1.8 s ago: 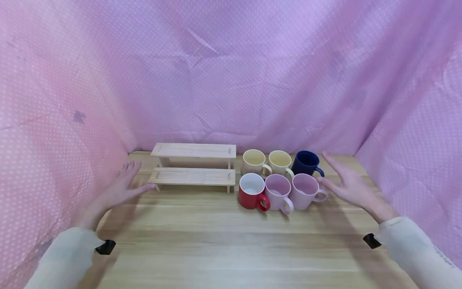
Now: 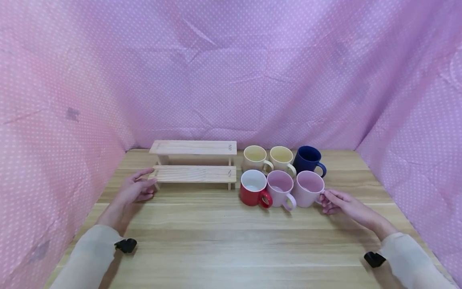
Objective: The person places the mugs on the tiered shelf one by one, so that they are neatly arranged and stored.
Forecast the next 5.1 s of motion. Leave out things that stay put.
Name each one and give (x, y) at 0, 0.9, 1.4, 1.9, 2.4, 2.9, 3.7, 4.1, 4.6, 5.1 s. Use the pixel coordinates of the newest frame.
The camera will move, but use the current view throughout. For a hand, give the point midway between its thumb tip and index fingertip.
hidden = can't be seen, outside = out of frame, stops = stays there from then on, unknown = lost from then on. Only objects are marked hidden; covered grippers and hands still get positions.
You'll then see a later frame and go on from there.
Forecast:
pink mug: (308, 188) (308, 187) (308, 187) (309, 185) (314, 178) (312, 173) (303, 156) (282, 149) (233, 132) (192, 129)
right hand: (324, 199) (326, 198) (327, 198) (329, 199) (335, 194) (337, 188) (327, 169) (305, 159) (249, 137) (199, 132)

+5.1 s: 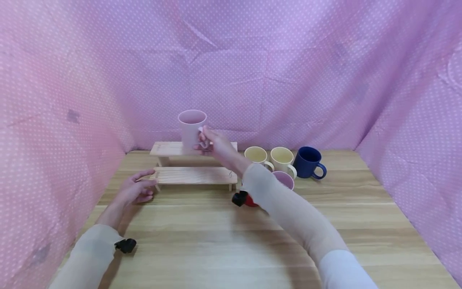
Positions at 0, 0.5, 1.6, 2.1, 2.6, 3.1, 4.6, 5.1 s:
pink mug: (193, 130) (166, 137) (158, 136) stops
right hand: (200, 134) (170, 139) (162, 139) (162, 139) (166, 139) (195, 153) (301, 203) (290, 208)

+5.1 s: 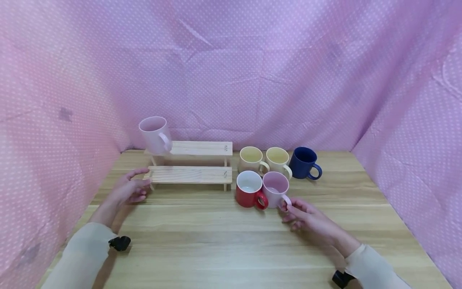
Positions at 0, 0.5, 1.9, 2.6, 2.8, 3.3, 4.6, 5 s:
pink mug: (276, 189) (275, 189) (275, 189) (275, 189) (275, 189) (278, 182) (259, 152) (236, 140)
right hand: (284, 209) (282, 204) (280, 204) (281, 206) (282, 206) (290, 202) (275, 167) (248, 151)

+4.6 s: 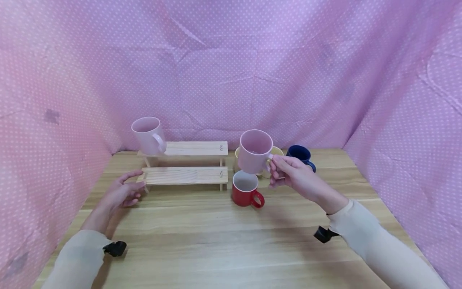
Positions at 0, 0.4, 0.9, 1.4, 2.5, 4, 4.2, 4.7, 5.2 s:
pink mug: (255, 151) (232, 140) (204, 131) (185, 131) (179, 134) stops
right hand: (271, 166) (244, 150) (213, 138) (191, 136) (182, 141) (218, 142) (242, 151) (266, 185) (259, 201)

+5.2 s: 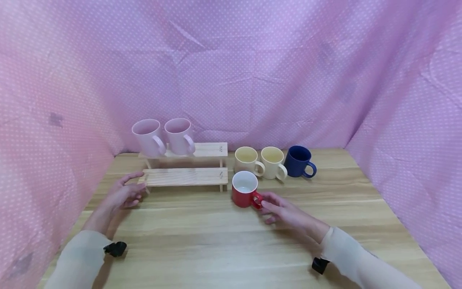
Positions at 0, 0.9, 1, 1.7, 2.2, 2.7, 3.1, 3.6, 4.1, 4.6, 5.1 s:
red mug with white inside: (245, 189) (244, 190) (244, 190) (244, 189) (243, 189) (243, 190) (243, 190) (244, 181) (241, 167) (229, 144) (217, 136)
right hand: (258, 202) (255, 204) (255, 204) (255, 204) (254, 203) (254, 203) (253, 202) (254, 194) (251, 179) (239, 156) (224, 145)

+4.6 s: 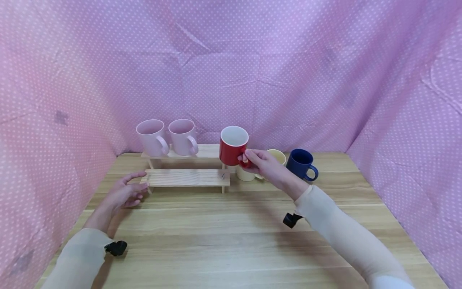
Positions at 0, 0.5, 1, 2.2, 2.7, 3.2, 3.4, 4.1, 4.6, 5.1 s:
red mug with white inside: (234, 145) (222, 137) (218, 132) (213, 137) stops
right hand: (242, 158) (228, 147) (222, 141) (221, 141) (223, 141) (243, 135) (263, 134) (321, 153) (313, 169) (310, 172)

